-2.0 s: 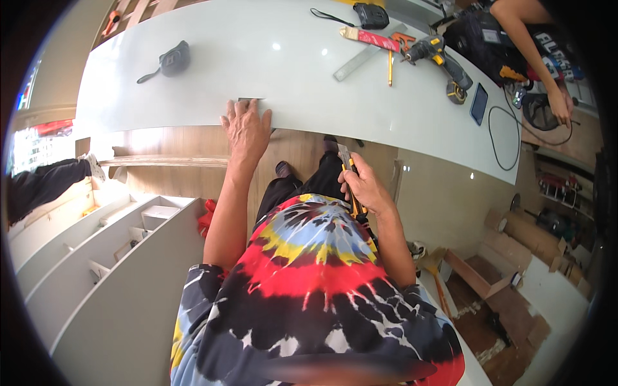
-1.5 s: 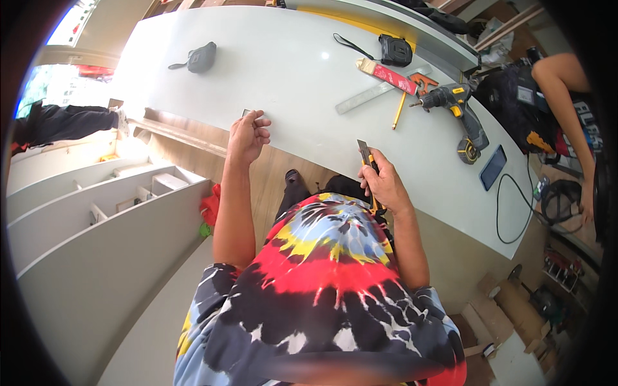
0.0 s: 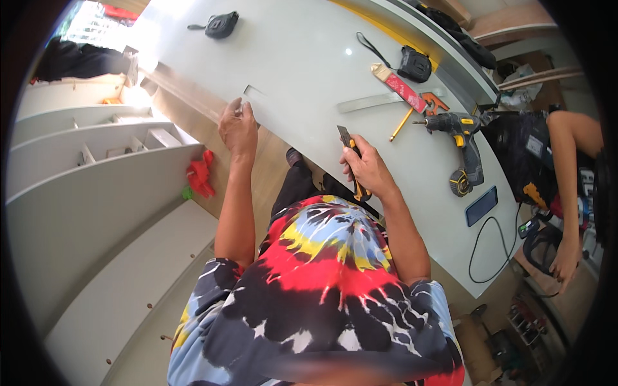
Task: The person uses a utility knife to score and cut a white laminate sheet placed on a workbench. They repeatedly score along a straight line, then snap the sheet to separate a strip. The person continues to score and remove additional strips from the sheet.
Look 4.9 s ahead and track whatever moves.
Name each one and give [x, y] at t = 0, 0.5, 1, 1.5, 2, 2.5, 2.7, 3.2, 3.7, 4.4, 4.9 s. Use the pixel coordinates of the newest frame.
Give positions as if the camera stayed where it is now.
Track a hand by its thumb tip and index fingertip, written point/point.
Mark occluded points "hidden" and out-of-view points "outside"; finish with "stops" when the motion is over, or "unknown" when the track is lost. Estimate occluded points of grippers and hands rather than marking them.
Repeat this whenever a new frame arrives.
yellow and black utility knife: [353, 162] [293, 84] [283, 79] [285, 77] [293, 89] [295, 91] [296, 91] stops
left hand: [248, 106]/[228, 99] [272, 91]/[242, 103] [275, 104]/[239, 112] [276, 90]/[279, 100] [282, 94]/[275, 97] [284, 95]/[276, 96] [282, 94]/[275, 96] [284, 93]/[277, 96] [287, 93]/[280, 95] stops
right hand: [345, 150]/[342, 143] [277, 90]/[287, 77] [276, 90]/[280, 73] [273, 86]/[282, 74] [290, 95]/[298, 89] [293, 96]/[300, 90] [298, 98]/[307, 93] [307, 96]/[310, 92] [305, 93]/[315, 89] [306, 96]/[312, 93] [309, 100]/[313, 93]

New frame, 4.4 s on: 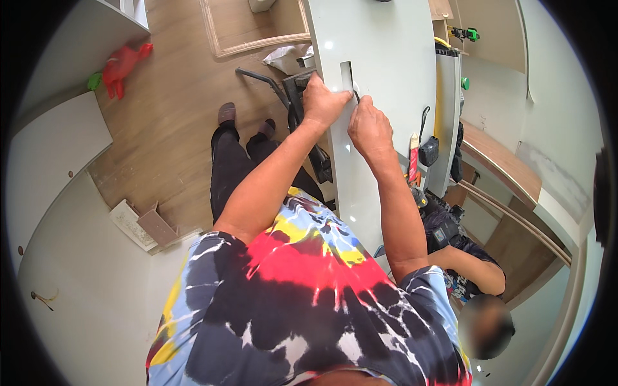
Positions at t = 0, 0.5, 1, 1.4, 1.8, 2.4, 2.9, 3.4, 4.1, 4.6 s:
yellow and black utility knife: [357, 97] [356, 98] [356, 99] [357, 99] [357, 100] [362, 109] [362, 112] [361, 115] stops
left hand: [348, 92]/[332, 76] [346, 94]/[331, 81] [345, 95]/[331, 80] [348, 97]/[331, 81] [350, 95]/[335, 81] [349, 94]/[337, 86] [350, 97]/[337, 89] [349, 96]/[336, 87] [348, 95]/[335, 85] [347, 94]/[335, 82]
right hand: [359, 110]/[364, 111] [357, 114]/[363, 112] [355, 108]/[362, 112] [355, 105]/[362, 110] [356, 110]/[362, 111] [359, 118]/[366, 123] [359, 120]/[366, 125] [358, 123]/[365, 128] stops

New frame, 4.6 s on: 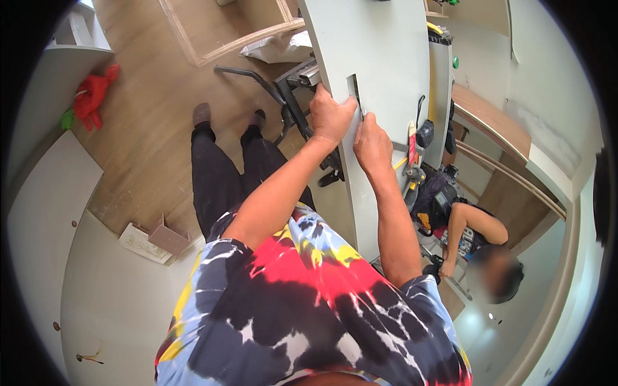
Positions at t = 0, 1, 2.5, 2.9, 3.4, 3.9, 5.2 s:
yellow and black utility knife: [362, 116] [361, 120] [363, 127] [365, 130] [364, 133] [364, 134] [366, 147]
right hand: [360, 124]/[367, 126] [366, 131]/[367, 129] [364, 135]/[368, 136] [364, 138]/[370, 139] [364, 140]/[369, 142] [365, 141]/[368, 141] [365, 155]/[370, 156]

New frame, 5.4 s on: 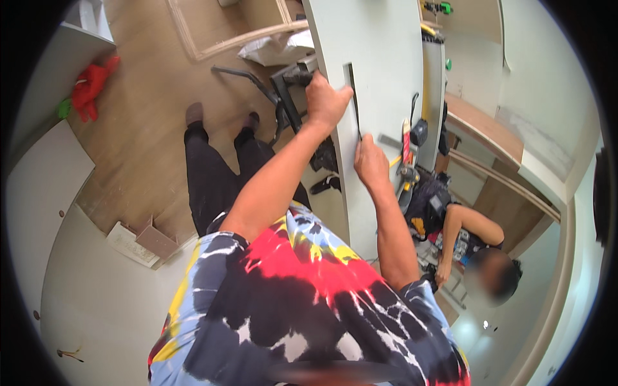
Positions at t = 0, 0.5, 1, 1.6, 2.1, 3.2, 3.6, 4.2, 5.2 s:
left hand: [347, 84]/[332, 74] [346, 85]/[332, 75] [352, 110]/[321, 88] [353, 123]/[336, 113] [353, 125]/[337, 113] [353, 121]/[337, 109] stops

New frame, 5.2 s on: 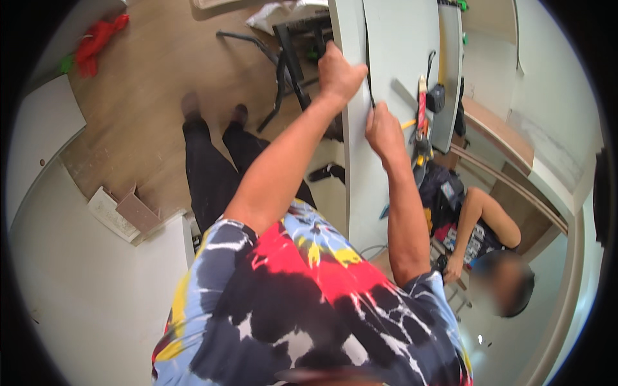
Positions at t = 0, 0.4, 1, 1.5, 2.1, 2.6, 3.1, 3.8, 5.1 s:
yellow and black utility knife: [373, 104] [372, 108] [371, 111] [370, 107] [369, 112] [370, 115] [369, 117] [372, 124] [371, 125]
left hand: [360, 63]/[341, 50] [360, 66]/[341, 53] [359, 66]/[340, 53] [363, 94]/[341, 79] [361, 94]/[341, 79] [360, 94]/[341, 80] [359, 93]/[341, 79] [361, 94]/[343, 78] [361, 94]/[339, 75]
right hand: [369, 109]/[377, 112] [369, 114]/[376, 117] [369, 117]/[375, 120] [368, 115]/[373, 119] [369, 119]/[374, 121] [367, 122]/[373, 125] [367, 124]/[373, 126] [369, 131]/[376, 133] [368, 129]/[373, 134]

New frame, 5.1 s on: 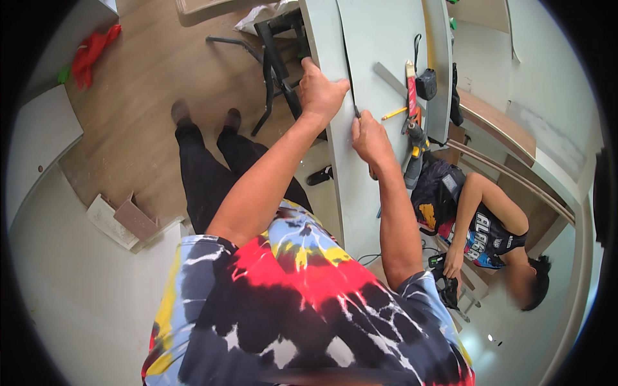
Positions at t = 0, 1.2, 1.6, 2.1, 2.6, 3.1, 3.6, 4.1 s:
yellow and black utility knife: [358, 115] [360, 122] [361, 125] [362, 129] [362, 132] [362, 134] [362, 138] [361, 142]
left hand: [344, 81]/[319, 64] [347, 102]/[329, 87] [347, 101]/[328, 87] [347, 104]/[327, 89] stops
right hand: [355, 119]/[362, 124] [359, 131]/[365, 133] [360, 132]/[366, 135] [358, 136]/[365, 139] [360, 138]/[366, 141] [359, 140]/[366, 144] [359, 145]/[366, 147] [358, 147]/[365, 150]

